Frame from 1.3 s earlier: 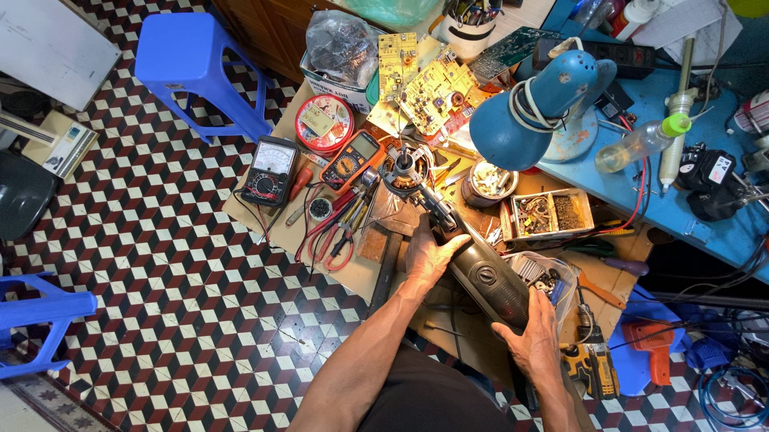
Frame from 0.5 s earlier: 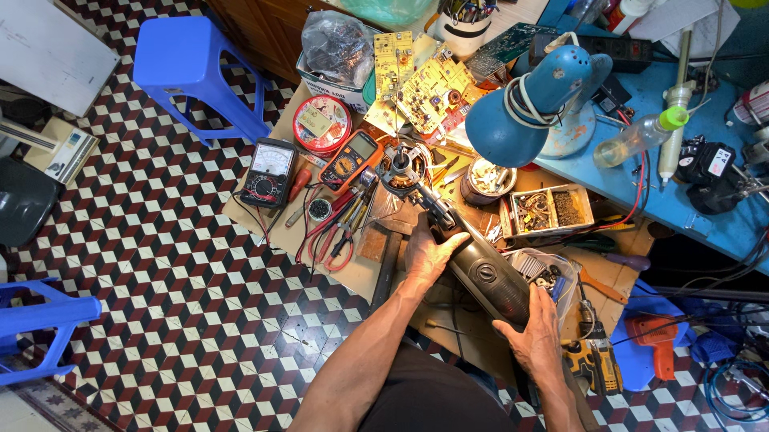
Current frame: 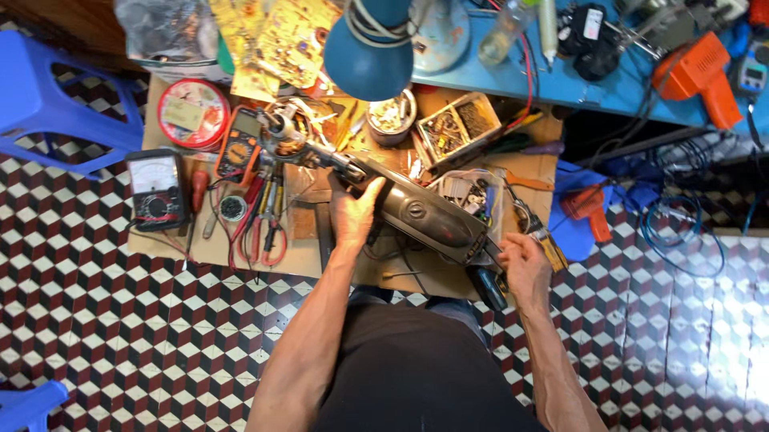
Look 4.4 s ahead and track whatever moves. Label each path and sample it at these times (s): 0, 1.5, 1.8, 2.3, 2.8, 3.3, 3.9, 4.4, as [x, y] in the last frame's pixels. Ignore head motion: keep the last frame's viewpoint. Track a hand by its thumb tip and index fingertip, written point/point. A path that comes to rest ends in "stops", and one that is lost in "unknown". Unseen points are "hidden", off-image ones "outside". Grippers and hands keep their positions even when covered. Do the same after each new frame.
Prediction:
right hand: [508, 243]/[504, 232] [475, 266]/[481, 258] [476, 267]/[481, 257] [471, 263]/[474, 257] [478, 256]/[479, 249] [484, 227]/[480, 236] [509, 233]/[505, 251] [519, 232]/[527, 223]

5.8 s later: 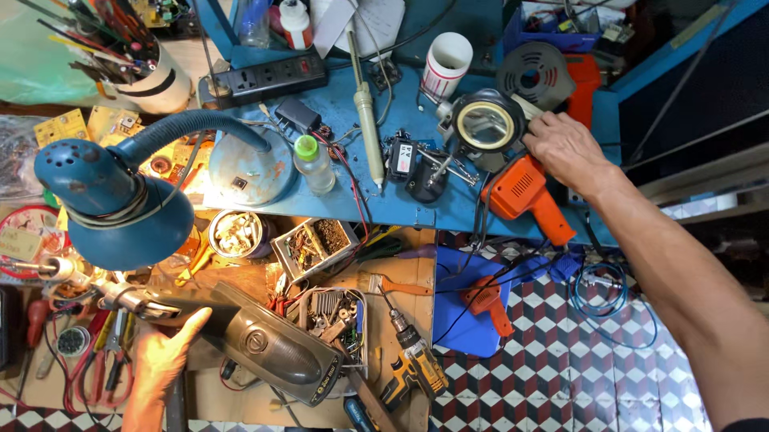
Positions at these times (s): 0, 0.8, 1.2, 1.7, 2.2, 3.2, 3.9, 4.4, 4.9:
dark green wall fan body with exposed motor and power cord: [226, 324] [227, 314] [180, 303] [163, 294] [136, 313] [140, 320] [138, 322] [133, 325] [165, 321]
left hand: [205, 317]/[193, 311] [204, 298]/[189, 284] [192, 295]/[182, 279] [104, 316]/[98, 303] [14, 260]/[10, 243] [36, 256]/[15, 253] [31, 257]/[14, 255] [20, 262]/[12, 243] [11, 257]/outside
right hand: [540, 153]/[536, 147] [460, 259]/[453, 228] [174, 324]/[197, 272] [128, 300]/[147, 275] [130, 302]/[146, 273] [128, 308]/[143, 275] stops

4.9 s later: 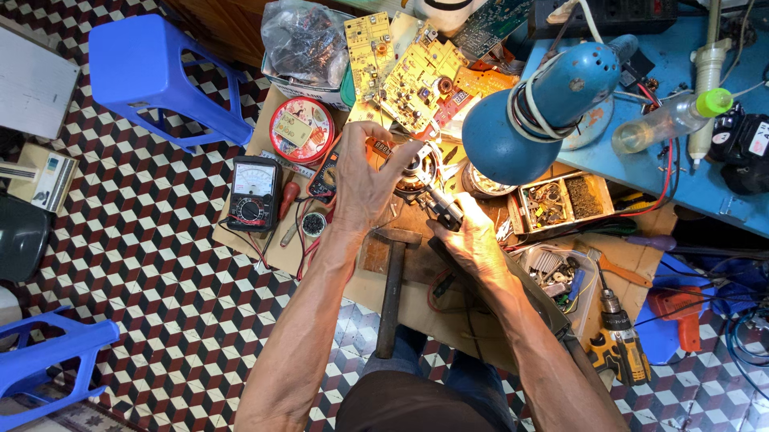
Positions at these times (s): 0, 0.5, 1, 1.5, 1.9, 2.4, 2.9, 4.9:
dark green wall fan body with exposed motor and power cord: [461, 242] [459, 243] [461, 244] [461, 244] [459, 244] [459, 245] [457, 248] outside
left hand: [415, 152]/[384, 141] [426, 161]/[402, 144] [419, 161]/[412, 127] [413, 159]/[405, 150] [413, 160]/[407, 150] [419, 160]/[400, 152] [420, 158]/[409, 146] outside
right hand: [429, 225]/[445, 200] [428, 223]/[444, 198] [429, 224]/[446, 201] [429, 225]/[445, 201] [429, 225]/[446, 201] [429, 224]/[446, 201] [429, 225]/[447, 203] outside

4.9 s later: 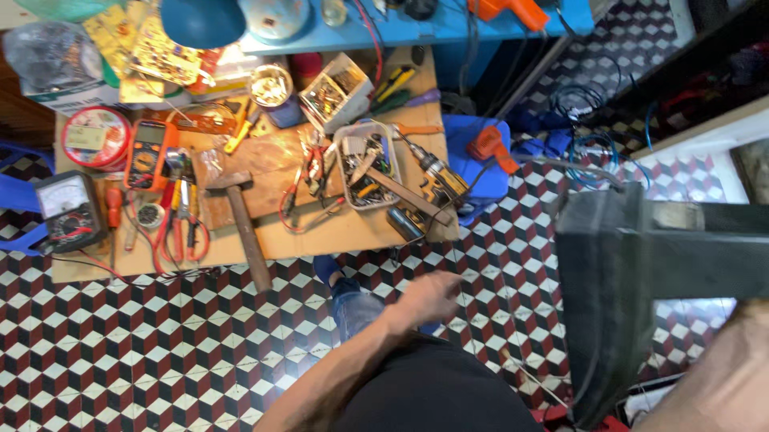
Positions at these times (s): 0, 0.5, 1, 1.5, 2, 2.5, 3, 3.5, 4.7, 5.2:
dark green wall fan body with exposed motor and power cord: [661, 252] [738, 330] [730, 157] [690, 49] [713, 3] [692, 26] [700, 47] [728, 81] outside [686, 254]
left hand: [453, 302]/[462, 275] [475, 220]/[474, 211] [494, 58]/[489, 56] outside outside outside outside [520, 121]/[497, 103] [648, 324]/[637, 291] outside
right hand: outside outside outside [734, 19]/[736, 7] [725, 0]/outside [713, 23]/[717, 4] [747, 16]/[739, 12] outside outside outside

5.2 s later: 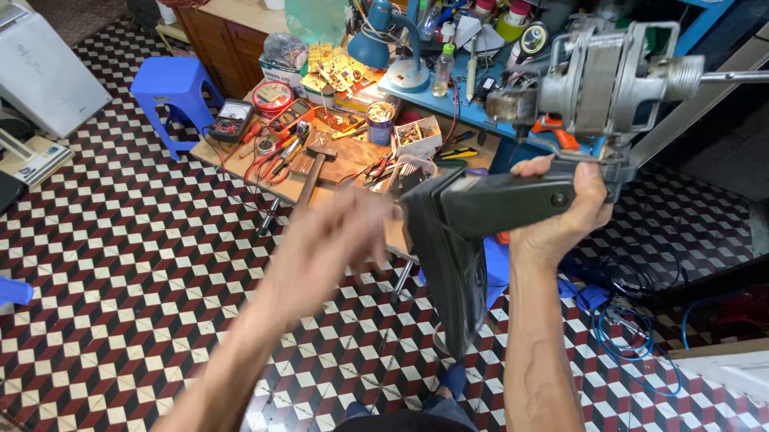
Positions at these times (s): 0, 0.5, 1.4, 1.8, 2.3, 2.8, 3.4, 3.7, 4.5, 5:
dark green wall fan body with exposed motor and power cord: [511, 202] [479, 186] [500, 148] [513, 161] [546, 152] [444, 147] [464, 187] [493, 175] [400, 152] [373, 136]
left hand: [378, 221]/[391, 225] [450, 238]/[454, 249] [273, 261]/[300, 272] [262, 190]/[297, 187] [300, 242]/[316, 248] [425, 216]/[442, 202] [401, 193]/[403, 213] [346, 230]/[341, 240] [413, 252]/[408, 223] [361, 193]/[359, 187]
right hand: [599, 168]/[568, 164] [610, 129]/[551, 121] [589, 103]/[574, 90] [604, 116]/[573, 112] [730, 105]/[642, 107] [586, 108]/[576, 98] [540, 165]/[553, 142] [594, 140]/[607, 111] [503, 117]/[536, 101] [425, 112]/[461, 92]

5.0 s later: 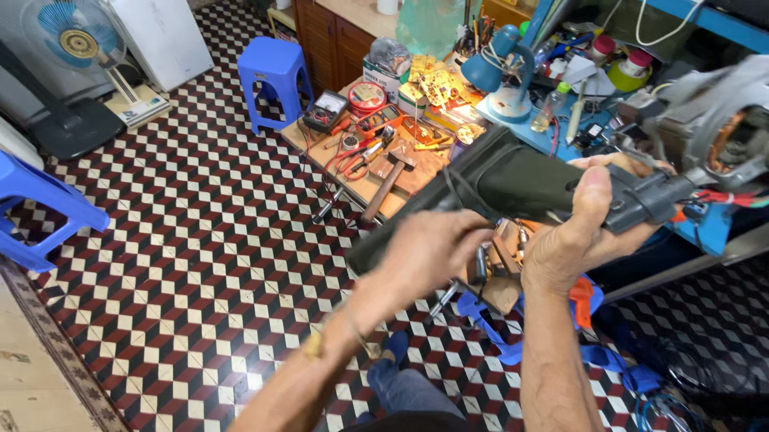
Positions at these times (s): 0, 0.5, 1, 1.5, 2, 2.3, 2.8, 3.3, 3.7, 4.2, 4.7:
dark green wall fan body with exposed motor and power cord: [523, 182] [501, 114] [505, 93] [449, 57] [444, 84] [441, 109] [440, 100] [446, 87] [423, 123] [415, 129] [392, 164]
left hand: [490, 236]/[485, 227] [419, 146]/[424, 147] [374, 154]/[376, 162] [424, 189]/[431, 195] [378, 124]/[385, 144] [388, 97]/[386, 112] [412, 125]/[424, 136] [411, 183]/[422, 196] [399, 146]/[409, 147] [415, 146]/[422, 147] [384, 200]/[398, 196]
right hand: [602, 175]/[645, 161] [563, 82]/[575, 64] [565, 52]/[563, 44] [521, 17]/[546, 25] [489, 60]/[517, 62] [479, 94]/[505, 94] [506, 74]/[524, 72] [502, 56]/[530, 62] [458, 104]/[478, 105] [436, 112]/[458, 110] [370, 150]/[387, 132]

